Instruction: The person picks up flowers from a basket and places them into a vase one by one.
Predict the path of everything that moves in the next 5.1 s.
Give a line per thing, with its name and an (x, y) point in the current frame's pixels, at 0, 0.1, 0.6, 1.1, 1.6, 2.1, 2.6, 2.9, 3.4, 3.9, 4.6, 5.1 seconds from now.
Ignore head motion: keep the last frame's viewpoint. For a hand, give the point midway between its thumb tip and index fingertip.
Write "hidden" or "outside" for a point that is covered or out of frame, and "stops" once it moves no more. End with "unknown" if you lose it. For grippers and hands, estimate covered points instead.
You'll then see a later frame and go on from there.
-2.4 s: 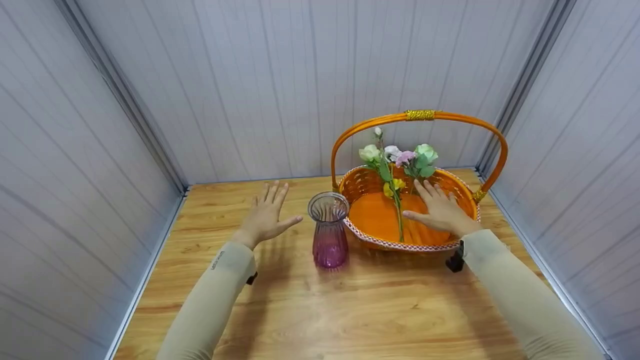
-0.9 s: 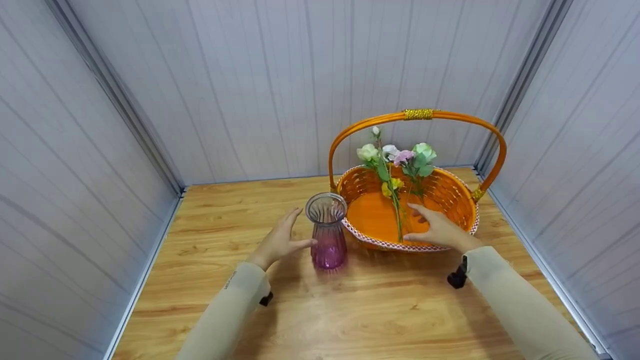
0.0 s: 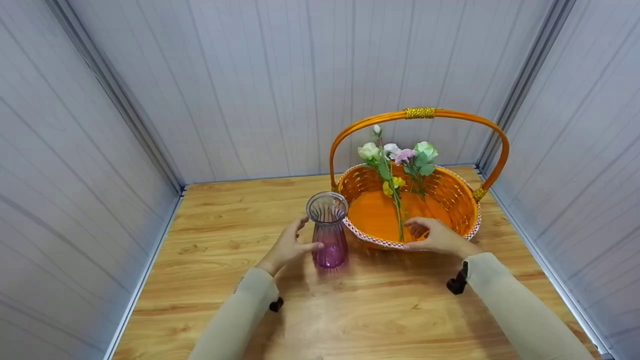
purple ribbed glass vase: (329, 233) (329, 233) (329, 233) (329, 233) (329, 232) (334, 242) (340, 252) stops
left hand: (314, 227) (315, 227) (319, 232) (325, 237) (325, 238) (329, 249) (335, 258) stops
right hand: (401, 234) (401, 236) (402, 243) (405, 248) (405, 248) (405, 248) (405, 248) (406, 248) (406, 248) (403, 242) (400, 227) (404, 213)

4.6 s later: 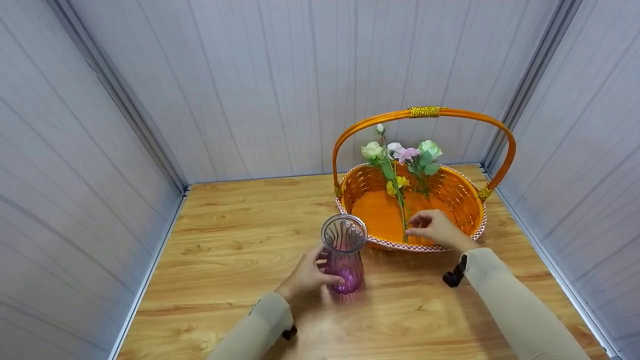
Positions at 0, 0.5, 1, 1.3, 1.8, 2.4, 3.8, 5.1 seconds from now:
cream white rose: (389, 176) (389, 176) (389, 176) (389, 176) (389, 176) (389, 176) (388, 173) (399, 165)
right hand: (404, 227) (408, 213) (409, 212) (408, 213) (407, 214) (405, 214) (416, 199) (408, 201)

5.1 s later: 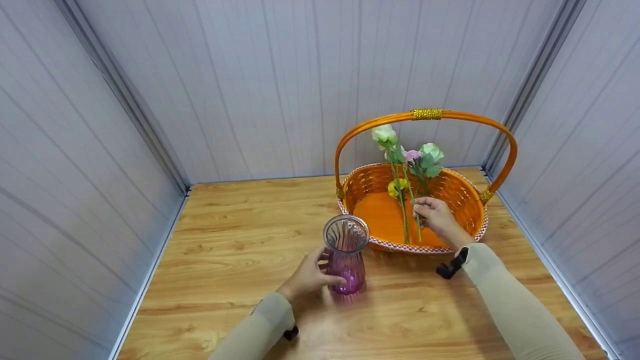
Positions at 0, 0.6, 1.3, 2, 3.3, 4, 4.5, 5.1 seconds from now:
cream white rose: (401, 166) (418, 168) (429, 177) (453, 184) (480, 176) (467, 148) (434, 138) (406, 132)
right hand: (410, 203) (404, 212) (398, 219) (402, 218) (414, 205) (414, 197) (403, 194) (387, 186)

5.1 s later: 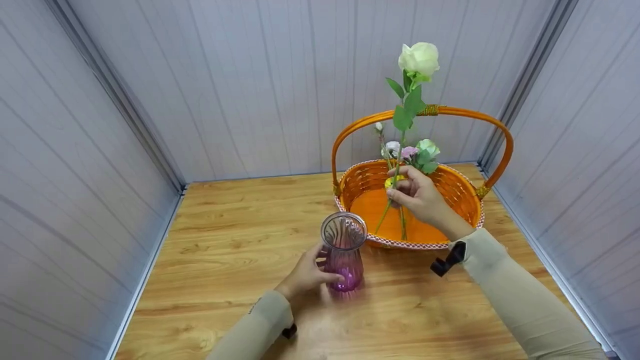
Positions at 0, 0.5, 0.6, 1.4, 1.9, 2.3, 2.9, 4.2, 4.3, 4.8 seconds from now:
cream white rose: (403, 128) (388, 120) (383, 122) (344, 145) (342, 154) (334, 168) (329, 181) (324, 210) stops
right hand: (385, 182) (370, 177) (366, 178) (346, 195) (340, 198) (338, 206) (336, 215) (362, 212) (365, 211) (377, 211)

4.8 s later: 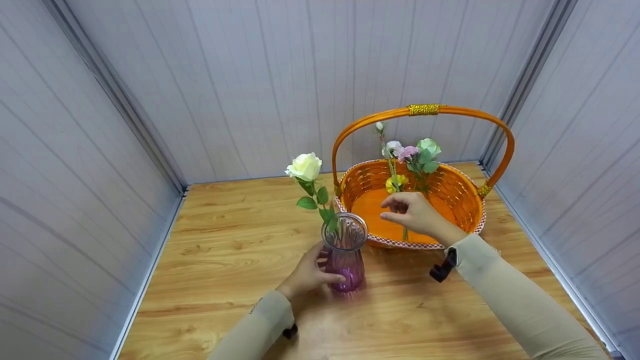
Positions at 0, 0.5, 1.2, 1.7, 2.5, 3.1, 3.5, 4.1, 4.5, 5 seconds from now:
right hand: (378, 211) (388, 208) (408, 204) (419, 204) (432, 206) stops

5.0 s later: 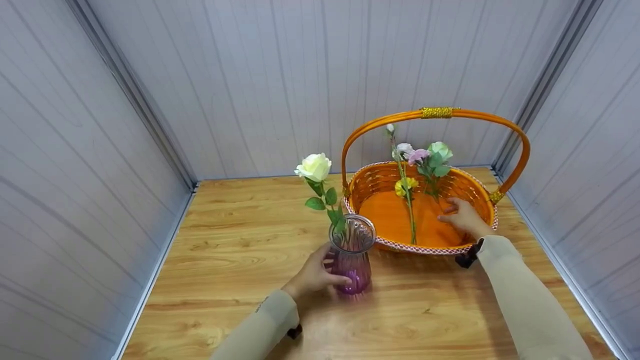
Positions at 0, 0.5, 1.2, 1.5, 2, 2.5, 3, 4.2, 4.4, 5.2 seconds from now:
pink carnation: (428, 177) (428, 177) (431, 175) (432, 169) (435, 166) (437, 169) (441, 168) (444, 165) (447, 161) (447, 146)
right hand: (440, 207) (438, 212) (441, 208) (439, 204) (434, 203) (427, 203) (420, 205) (412, 205) (410, 202) (399, 189)

